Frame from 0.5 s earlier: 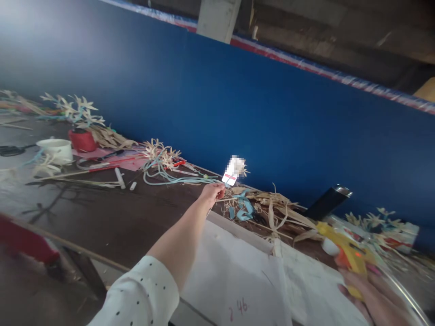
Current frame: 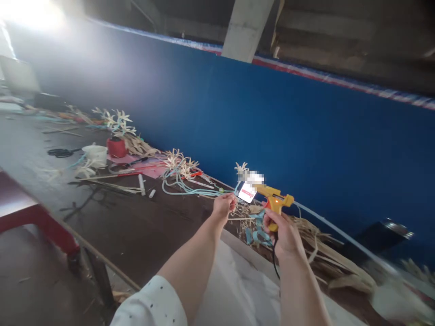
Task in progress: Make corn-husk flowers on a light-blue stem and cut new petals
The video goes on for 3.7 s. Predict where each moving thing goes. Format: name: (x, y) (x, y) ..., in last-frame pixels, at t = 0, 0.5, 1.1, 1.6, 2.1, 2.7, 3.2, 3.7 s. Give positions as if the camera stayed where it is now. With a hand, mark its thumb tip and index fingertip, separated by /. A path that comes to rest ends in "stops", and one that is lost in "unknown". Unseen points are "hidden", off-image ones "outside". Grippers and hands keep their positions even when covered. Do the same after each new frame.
yellow hot glue gun: (274, 201) (263, 211) (257, 210) stops
right hand: (267, 209)/(266, 213) (254, 216)/(253, 214) (249, 215)/(249, 220) stops

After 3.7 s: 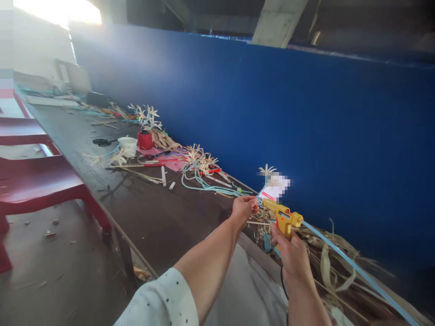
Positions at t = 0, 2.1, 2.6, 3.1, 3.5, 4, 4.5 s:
corn-husk flowers on a light-blue stem: (266, 181) (265, 185) (264, 184) (266, 183) (273, 188) (278, 191) (280, 195)
yellow hot glue gun: (284, 219) outside stops
left hand: (258, 198)/(259, 200) (261, 198)/(259, 200) (260, 199)/(259, 201) (258, 201)/(260, 201) (260, 204)/(262, 204) (261, 204)/(264, 205) (262, 206)/(266, 207)

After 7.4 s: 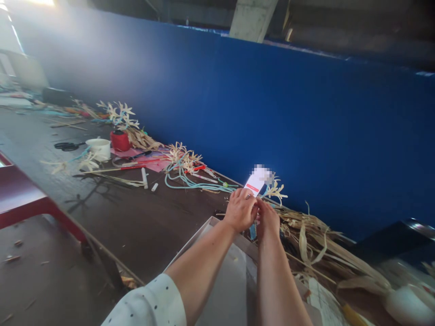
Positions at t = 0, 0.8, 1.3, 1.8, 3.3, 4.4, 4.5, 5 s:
left hand: (257, 206)/(256, 205) (247, 198)/(247, 201) (258, 198)/(253, 202) (253, 198)/(250, 201) (257, 210)/(254, 211) (245, 198)/(244, 199) (248, 196)/(247, 197) (258, 206)/(256, 205)

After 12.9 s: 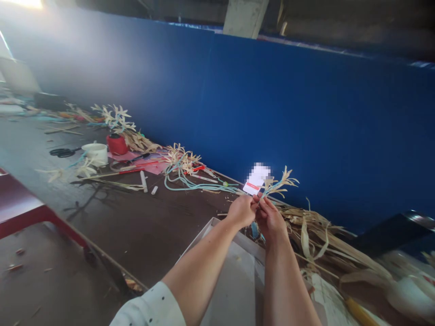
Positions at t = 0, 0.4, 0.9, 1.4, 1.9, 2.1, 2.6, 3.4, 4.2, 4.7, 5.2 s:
corn-husk flowers on a light-blue stem: (274, 187) (263, 180) (249, 171) (249, 170) (250, 172) (248, 171) (243, 171) (249, 170) (255, 177) (260, 183) (260, 180)
left hand: (258, 203)/(256, 208) (255, 198)/(255, 203) (247, 185)/(250, 190) (243, 185)/(246, 193) (245, 182)/(247, 186) (247, 183)/(248, 189) (248, 184)/(245, 194) (250, 188)/(249, 188) (260, 201)/(255, 201) (261, 204)/(256, 202) (260, 200)/(256, 204)
right hand: (259, 200)/(259, 194) (261, 198)/(260, 193) (243, 202)/(242, 202) (246, 200)/(244, 197) (245, 201)/(242, 197) (242, 202)/(240, 200) (240, 203)/(238, 205) (245, 202)/(241, 205) (258, 195)/(255, 198) stops

